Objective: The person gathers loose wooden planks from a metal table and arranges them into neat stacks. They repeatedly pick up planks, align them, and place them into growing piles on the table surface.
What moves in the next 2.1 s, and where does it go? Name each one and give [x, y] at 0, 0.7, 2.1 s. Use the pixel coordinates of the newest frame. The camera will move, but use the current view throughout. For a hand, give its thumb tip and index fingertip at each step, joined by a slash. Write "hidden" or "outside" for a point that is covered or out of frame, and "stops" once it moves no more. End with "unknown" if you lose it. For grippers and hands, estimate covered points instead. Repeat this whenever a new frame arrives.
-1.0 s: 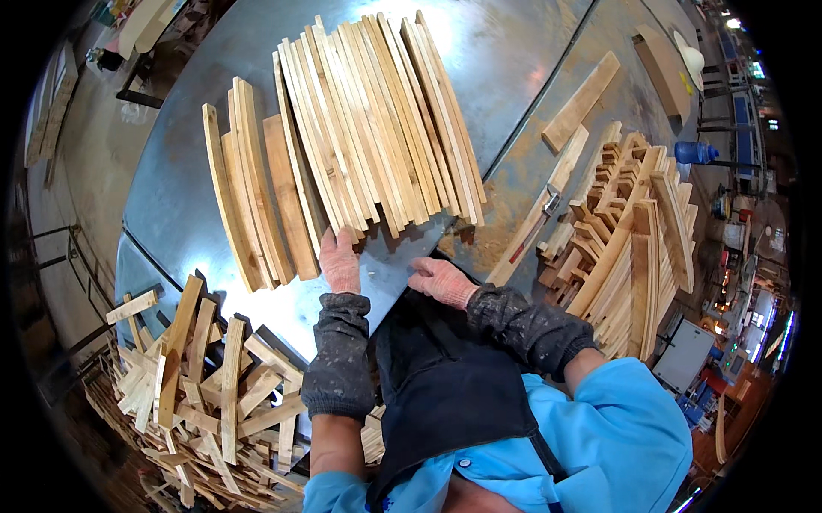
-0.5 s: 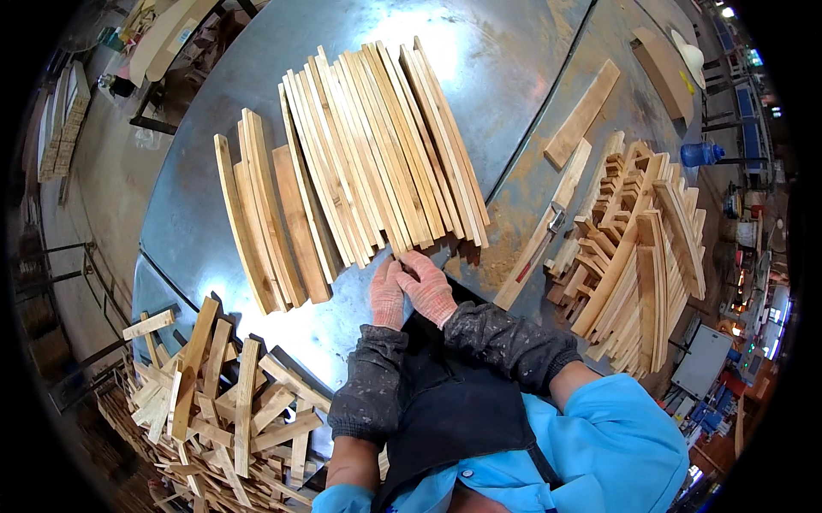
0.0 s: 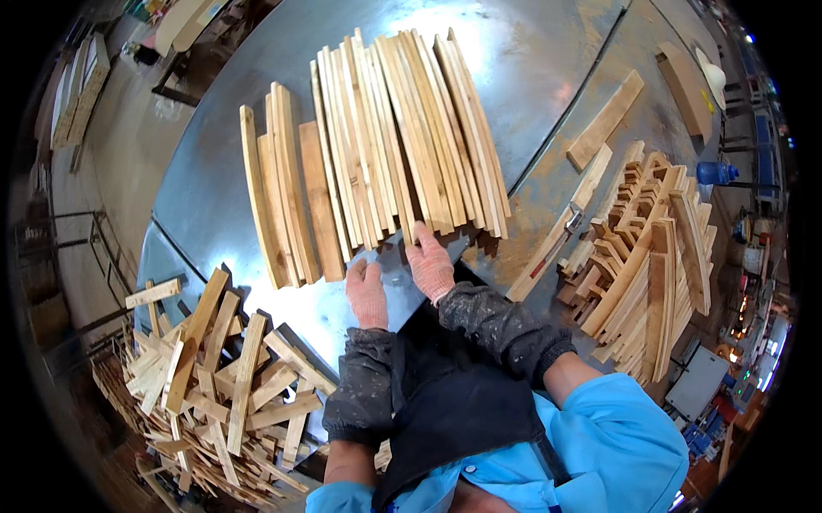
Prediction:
left hand: [374, 264]/[369, 260] [382, 252]/[377, 243] [237, 242]/[227, 238]
right hand: [409, 246]/[420, 224] [416, 234]/[426, 204] [436, 239]/[446, 207]

